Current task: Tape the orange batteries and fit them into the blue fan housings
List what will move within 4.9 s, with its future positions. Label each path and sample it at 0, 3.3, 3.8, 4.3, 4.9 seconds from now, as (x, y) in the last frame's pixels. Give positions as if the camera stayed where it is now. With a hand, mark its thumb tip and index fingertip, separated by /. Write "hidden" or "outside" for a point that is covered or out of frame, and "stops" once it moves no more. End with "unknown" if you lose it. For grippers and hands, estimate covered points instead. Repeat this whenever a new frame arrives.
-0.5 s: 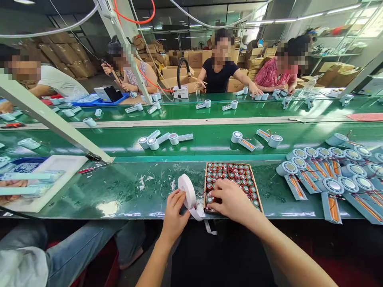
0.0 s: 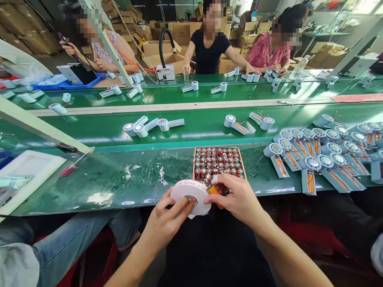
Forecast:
white tape roll: (190, 197) (152, 196) (152, 196) (156, 187) (169, 184)
orange battery: (215, 194) hidden hidden hidden (256, 127)
light blue fan housing: (169, 124) (213, 141) (214, 142) (229, 133) (252, 120)
left hand: (181, 208)/(194, 202) (207, 145)/(214, 135) (210, 143)/(216, 135) (149, 208)/(154, 192) (170, 197)/(169, 189)
right hand: (206, 197)/(218, 192) (214, 146)/(216, 146) unknown

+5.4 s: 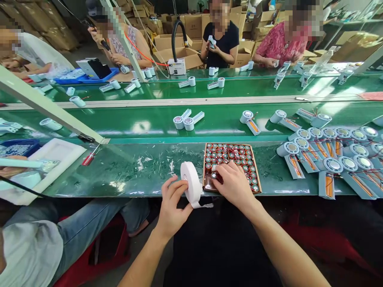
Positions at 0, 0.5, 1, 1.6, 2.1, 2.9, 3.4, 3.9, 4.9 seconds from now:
white tape roll: (190, 183) (204, 191) (214, 191) (169, 174) (165, 173) (158, 170) stops
orange battery: (215, 176) (251, 193) (255, 184) (319, 189) (313, 189) (254, 120) (240, 131) (240, 133) (240, 138)
light blue fan housing: (193, 120) (193, 120) (193, 120) (193, 120) (212, 118) (233, 132) (234, 130) (235, 130) (234, 133)
left hand: (190, 197)/(189, 189) (191, 201)/(205, 197) (219, 205)/(221, 195) (174, 174)/(169, 163) (213, 127)/(213, 121) (226, 134)/(227, 134) (236, 129)/(233, 127) (231, 126)/(232, 119) (212, 145)/(218, 135)
right hand: (217, 177)/(216, 175) (238, 192)/(240, 189) (255, 184)/(254, 177) (314, 190)/(328, 184) (309, 190)/(318, 184) (250, 126)/(252, 116) (239, 137)/(236, 129) (238, 137)/(237, 135) (238, 141)/(237, 138)

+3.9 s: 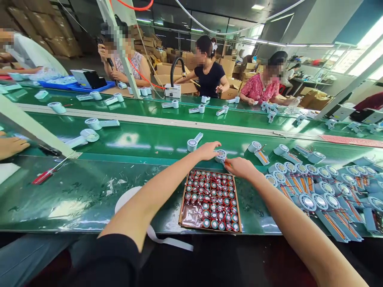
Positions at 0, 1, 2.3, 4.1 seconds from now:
white tape roll: (129, 201) (129, 201) (129, 201) (155, 206)
orange battery: (227, 162) (228, 165) hidden (252, 158)
light blue fan housing: (222, 158) (222, 160) (235, 169) (247, 154)
left hand: (219, 152)/(220, 146) (198, 172)/(205, 162) (230, 168)/(237, 159) (154, 225)/(156, 204)
right hand: (226, 164)/(225, 162) (225, 168)/(224, 164) (240, 168)/(243, 170) (203, 273)/(195, 232)

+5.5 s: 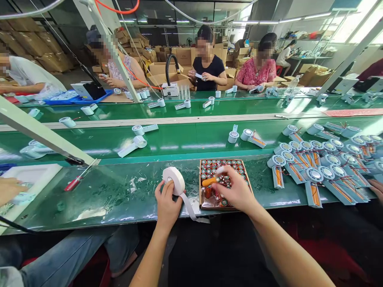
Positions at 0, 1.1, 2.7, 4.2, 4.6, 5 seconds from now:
white tape roll: (174, 181) (229, 207) hidden (158, 182) (158, 182) (155, 189)
orange battery: (209, 182) (261, 198) (263, 165) hidden (247, 155) (254, 139)
light blue fan housing: (233, 135) (233, 135) (251, 121) (237, 148) (240, 151) (247, 137)
left hand: (182, 190)/(177, 183) (234, 223)/(232, 207) (245, 132)/(245, 127) (239, 147)/(236, 144) (186, 169)/(185, 164) (151, 197)/(155, 188)
right hand: (215, 183)/(217, 177) (259, 203)/(266, 191) (259, 167)/(260, 161) (235, 157)/(235, 154) (245, 158)/(244, 158) (225, 141)/(226, 133)

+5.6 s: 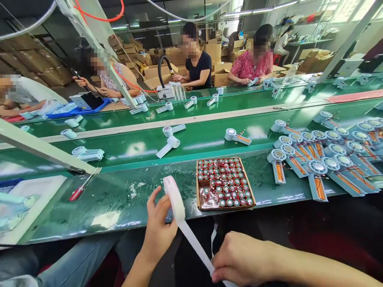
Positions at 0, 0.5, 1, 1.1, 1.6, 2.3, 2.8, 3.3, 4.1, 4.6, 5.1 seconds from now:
white tape roll: (174, 199) (179, 205) (197, 199) (200, 204) (158, 194) (159, 193) (159, 193) (159, 193) (159, 193) (158, 194) (185, 192)
orange battery: hidden (201, 196) (224, 197) (232, 189) (324, 184) (321, 201) (295, 186) (239, 137) hidden hidden (233, 142)
light blue fan housing: (169, 146) (169, 146) (169, 146) (169, 146) (169, 146) (209, 133) (217, 133) (222, 140) (213, 141) (223, 137) (228, 138)
left hand: (179, 212)/(179, 199) (176, 219)/(182, 207) (193, 215)/(201, 202) (207, 217)/(206, 201) (161, 189)/(156, 182) (203, 144)/(204, 140) (211, 146)/(211, 142) (215, 145)/(215, 145) (214, 141)/(215, 138) (161, 211)/(161, 197) (180, 204)/(185, 196)
right hand: (215, 282)/(225, 279) (210, 193)/(204, 190) (219, 198)/(220, 182) (229, 191)/(234, 174) (319, 180)/(326, 175) (320, 203)/(320, 197) (297, 186)/(297, 180) (236, 140)/(236, 133) (221, 152)/(222, 150) (228, 143)/(228, 144) (209, 224)/(206, 214)

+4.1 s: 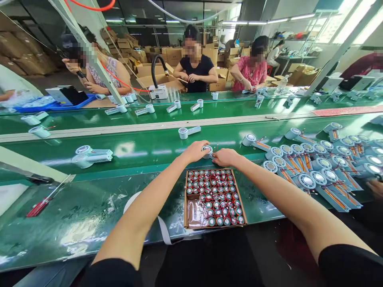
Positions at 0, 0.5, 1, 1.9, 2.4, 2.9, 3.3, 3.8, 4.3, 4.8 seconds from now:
white tape roll: (134, 205) (143, 207) (174, 211) (177, 216) (182, 220) (178, 227) (192, 229) (206, 232) (148, 203) (153, 200)
orange battery: hidden hidden hidden hidden hidden (214, 214) (218, 233) (241, 218) (279, 191) (258, 190)
light blue fan housing: (208, 151) (222, 145) (246, 140) stops
left hand: (209, 150)/(210, 147) (145, 227)/(147, 210) (167, 226)/(173, 218) (180, 236)/(178, 222) (187, 240)/(184, 224) (177, 242)/(181, 231) (183, 243)/(196, 233) (217, 249)/(213, 234) (155, 210)/(150, 199) (217, 135)/(215, 125)
right hand: (215, 161)/(216, 158) (223, 152)/(223, 153) (198, 255)/(196, 239) (201, 207)/(203, 205) (203, 205)/(202, 206) (219, 217)/(226, 193) (218, 230)/(215, 208) (240, 221)/(249, 204) (276, 194)/(287, 185) (258, 193)/(264, 186)

